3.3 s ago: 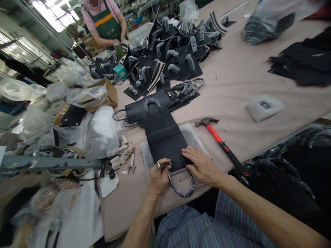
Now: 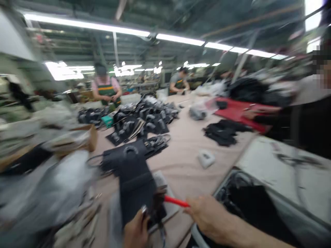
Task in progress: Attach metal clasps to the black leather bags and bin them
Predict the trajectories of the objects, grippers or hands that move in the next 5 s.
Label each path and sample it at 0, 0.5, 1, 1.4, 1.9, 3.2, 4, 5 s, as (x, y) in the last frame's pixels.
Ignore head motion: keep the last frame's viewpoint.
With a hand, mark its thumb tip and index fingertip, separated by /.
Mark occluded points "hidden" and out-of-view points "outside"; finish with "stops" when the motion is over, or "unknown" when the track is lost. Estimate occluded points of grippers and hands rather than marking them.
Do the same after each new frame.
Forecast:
red and black claw hammer: (187, 205) (191, 198) (194, 192) stops
flat pronged metal punch: (144, 211) (118, 226) (91, 241) outside (96, 223) stops

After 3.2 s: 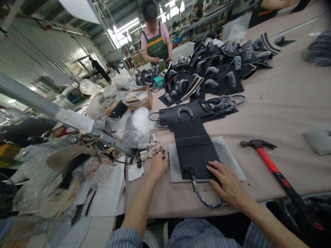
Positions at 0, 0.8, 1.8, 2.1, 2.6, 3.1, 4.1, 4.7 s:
red and black claw hammer: (277, 173) (277, 173) (277, 173) (277, 173) (275, 173) (278, 167) (258, 185) (263, 168)
thin dark metal punch: hidden hidden (192, 162) (193, 163) (198, 166) (199, 165) (198, 168) (197, 164)
left hand: (164, 160)/(165, 160) (165, 158)/(166, 158) (198, 164)/(199, 163) (199, 164)/(200, 165) (201, 168)/(205, 169) (200, 169)/(204, 169) (201, 169)/(204, 170) (203, 167)/(206, 169)
right hand: (211, 180)/(206, 168) (213, 179)/(207, 167) (214, 179)/(208, 167) (213, 179)/(208, 167) (270, 174)/(275, 172) (261, 170)/(266, 180) (252, 182)/(259, 192) (218, 172)/(214, 158)

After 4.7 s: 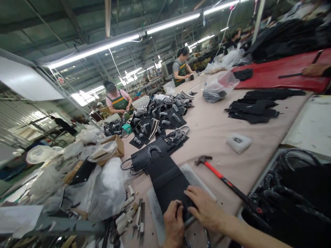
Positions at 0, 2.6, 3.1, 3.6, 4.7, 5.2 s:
black leather bag with metal clasp: (143, 158) (143, 158) (143, 158) (143, 158) (155, 153) (156, 151)
thin dark metal punch: (178, 204) (151, 216) stops

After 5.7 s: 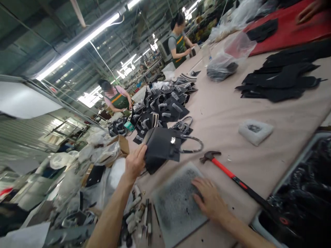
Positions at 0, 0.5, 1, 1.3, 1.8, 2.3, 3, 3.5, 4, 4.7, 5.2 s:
black leather bag with metal clasp: (160, 146) (168, 188) (169, 189) (164, 184) (168, 185) (166, 184) (166, 183) (168, 181) (168, 181) (167, 179) (168, 177)
wide pronged metal punch: (145, 217) (145, 217) (145, 217) (145, 217) (145, 217) (146, 215) (147, 218) (180, 205) (183, 208) stops
left hand: (142, 156)/(148, 149) (156, 205)/(159, 193) (163, 215)/(164, 203) (177, 230)/(177, 219) (147, 231)/(149, 226) (144, 228)/(144, 223) (151, 221)/(151, 214) (187, 205)/(185, 199) (191, 207)/(188, 202) (192, 207)/(190, 203) (191, 205)/(191, 201)
right hand: (197, 192)/(192, 183) (210, 222)/(208, 209) (204, 218)/(198, 208) (200, 212)/(195, 202) (200, 214)/(195, 200) (199, 214)/(194, 200) (202, 210)/(195, 196) stops

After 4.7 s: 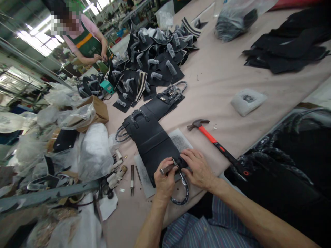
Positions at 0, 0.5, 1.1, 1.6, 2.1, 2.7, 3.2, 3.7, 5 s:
red and black claw hammer: (217, 144) (217, 144) (217, 144) (216, 144) (216, 143) (325, 97) (211, 159) hidden (217, 141)
black leather bag with metal clasp: (152, 143) (153, 142) (153, 143) (150, 146) (146, 150) (146, 148) (147, 148) (147, 148) (151, 146)
wide pronged metal punch: (168, 168) (167, 166) (170, 165) (171, 165) (169, 166) (169, 163) (169, 167) (170, 166) (128, 189)
left hand: (175, 167)/(174, 163) (174, 165)/(175, 162) (174, 165)/(176, 162) (175, 166)/(177, 162) (175, 167)/(177, 164) (175, 167)/(178, 164) (176, 168)/(178, 165) (176, 170)/(177, 164) (143, 182)/(145, 179)
right hand: (184, 168)/(179, 156) (184, 167)/(179, 156) (185, 168)/(179, 157) (214, 151)/(217, 146) (210, 141)/(211, 151) (234, 175)/(231, 169) (212, 174)/(223, 173) unknown

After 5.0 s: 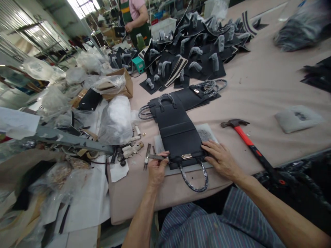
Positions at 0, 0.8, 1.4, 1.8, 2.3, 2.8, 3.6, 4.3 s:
red and black claw hammer: (251, 146) (251, 146) (251, 146) (251, 146) (248, 141) (250, 148) (221, 169) hidden
wide pronged metal punch: (157, 157) (161, 159) (162, 164) (164, 162) (170, 158) (170, 158) (172, 160) (171, 157)
left hand: (167, 158)/(167, 156) (171, 160)/(170, 158) (171, 163)/(171, 160) (172, 161)/(172, 159) (174, 161)/(175, 158) (173, 163)/(175, 160) (174, 163)/(176, 161) (173, 162)/(175, 158)
right hand: (206, 156)/(200, 147) (206, 155)/(201, 146) (206, 155)/(201, 146) (207, 155)/(202, 146) (232, 147)/(233, 139) (243, 142)/(246, 152) (213, 178)/(226, 181) unknown

